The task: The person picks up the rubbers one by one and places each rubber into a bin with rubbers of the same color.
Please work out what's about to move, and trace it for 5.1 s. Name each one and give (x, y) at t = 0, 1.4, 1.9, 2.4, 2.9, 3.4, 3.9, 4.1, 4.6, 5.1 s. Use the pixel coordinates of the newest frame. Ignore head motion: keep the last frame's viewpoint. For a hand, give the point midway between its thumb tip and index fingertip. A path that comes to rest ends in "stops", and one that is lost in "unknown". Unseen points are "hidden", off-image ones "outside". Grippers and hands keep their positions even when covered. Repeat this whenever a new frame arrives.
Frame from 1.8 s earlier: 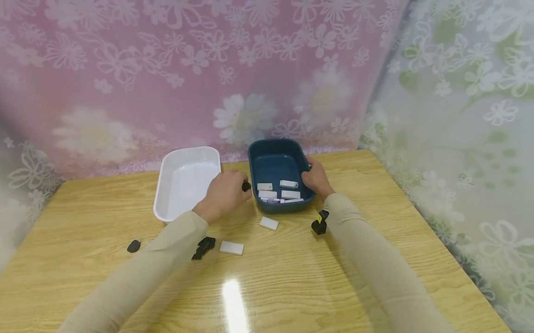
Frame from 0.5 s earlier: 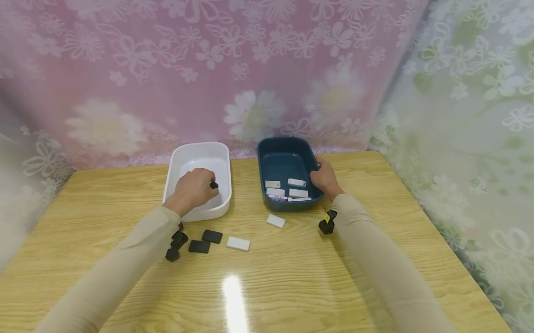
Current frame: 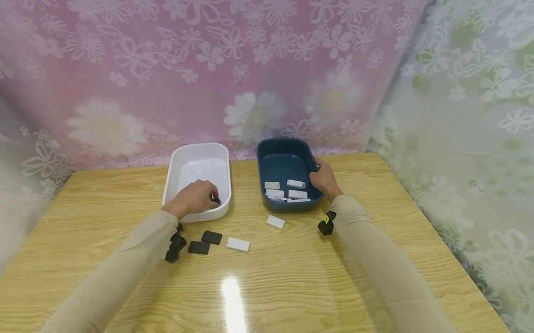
white rectangular rubber: (275, 222) (275, 222) (280, 223) (280, 224) (278, 226) (282, 191) (282, 168) (279, 168) (278, 176) (278, 178)
left hand: (225, 203) (277, 223) (284, 226) (281, 224) (281, 225) (288, 195) (288, 169) (285, 169) (281, 175) (281, 174)

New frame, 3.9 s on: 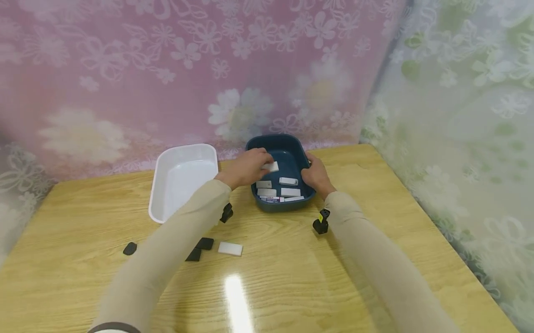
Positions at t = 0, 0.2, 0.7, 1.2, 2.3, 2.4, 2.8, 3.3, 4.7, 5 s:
white rectangular rubber: (271, 166) (269, 166) (268, 174) (268, 177) (266, 177) (266, 177) (266, 177) (266, 177) (266, 177) hidden
white rectangular rubber: (230, 249) (230, 249) (230, 249) (230, 249) (230, 249) (230, 249) (230, 249) (233, 247) (281, 165) (283, 166)
left hand: (277, 168) (275, 167) (272, 173) (272, 172) (249, 210) (248, 219) (242, 246) (239, 247) (286, 166) (288, 168)

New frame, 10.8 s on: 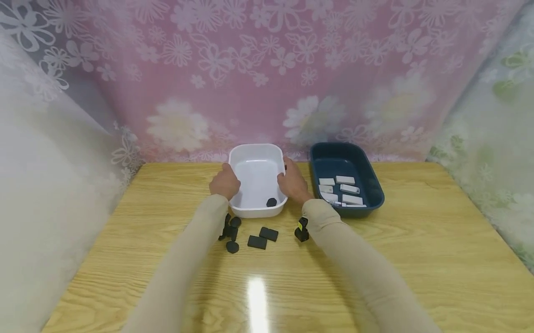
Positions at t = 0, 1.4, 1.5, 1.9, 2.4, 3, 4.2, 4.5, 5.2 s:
black rectangular rubber: (269, 234) (267, 234) (266, 234) (270, 233) (269, 219) (257, 192) (250, 202) (249, 205) (250, 207)
right hand: (287, 164) (275, 237) (275, 237) (277, 234) (275, 220) (264, 194) (258, 203) stops

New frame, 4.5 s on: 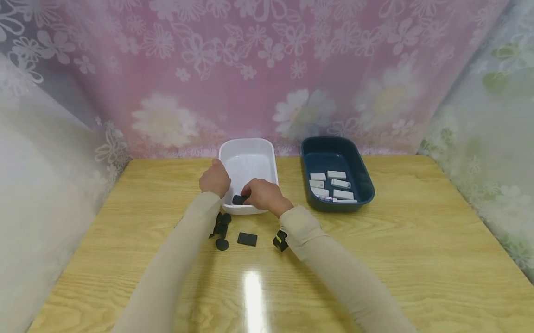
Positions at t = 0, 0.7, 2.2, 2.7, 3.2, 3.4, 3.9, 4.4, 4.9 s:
black rectangular rubber: (247, 239) (247, 239) (247, 239) (247, 240) (247, 240) (247, 238) (253, 217) (249, 186) (242, 181)
right hand: (248, 200) (249, 201) (249, 236) (255, 240) (254, 241) (254, 239) (261, 219) (256, 188) (248, 183)

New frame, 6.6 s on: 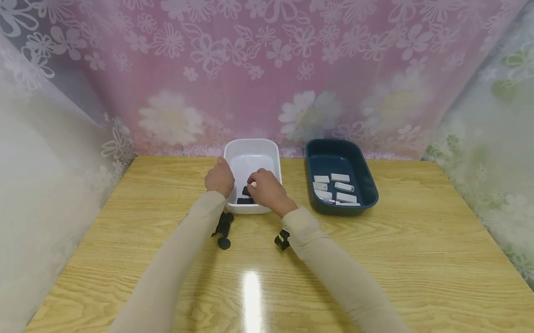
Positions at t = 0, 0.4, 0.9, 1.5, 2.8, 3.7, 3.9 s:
small rounded black rubber: hidden hidden hidden (196, 223) (197, 222) (227, 180) (234, 182)
left hand: (231, 169) (231, 170) (231, 170) (211, 181) (203, 226) (234, 184) (241, 186)
right hand: (254, 183) (280, 156) (282, 160) stops

